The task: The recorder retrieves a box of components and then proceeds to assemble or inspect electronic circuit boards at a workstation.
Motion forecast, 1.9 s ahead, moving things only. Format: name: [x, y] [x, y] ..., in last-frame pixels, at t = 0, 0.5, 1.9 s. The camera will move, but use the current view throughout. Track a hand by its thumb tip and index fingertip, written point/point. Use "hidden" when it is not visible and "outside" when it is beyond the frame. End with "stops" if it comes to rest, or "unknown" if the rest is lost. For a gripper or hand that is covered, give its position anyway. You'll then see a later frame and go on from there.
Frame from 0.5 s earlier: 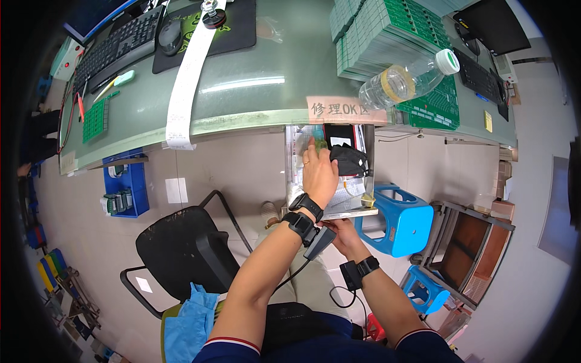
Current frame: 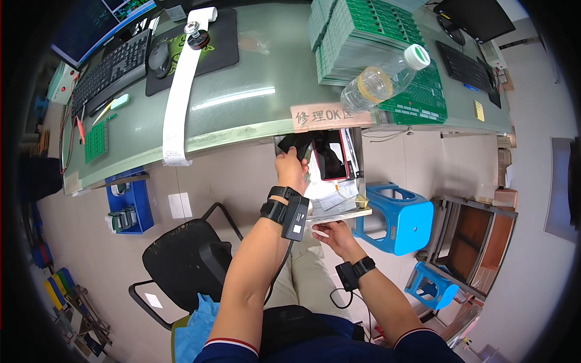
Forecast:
left hand: [295, 146]/[296, 151] [265, 184]/[272, 181] [169, 297]/[173, 296]
right hand: [325, 218]/[320, 217] [321, 214]/[315, 214] [319, 147]/[315, 146]

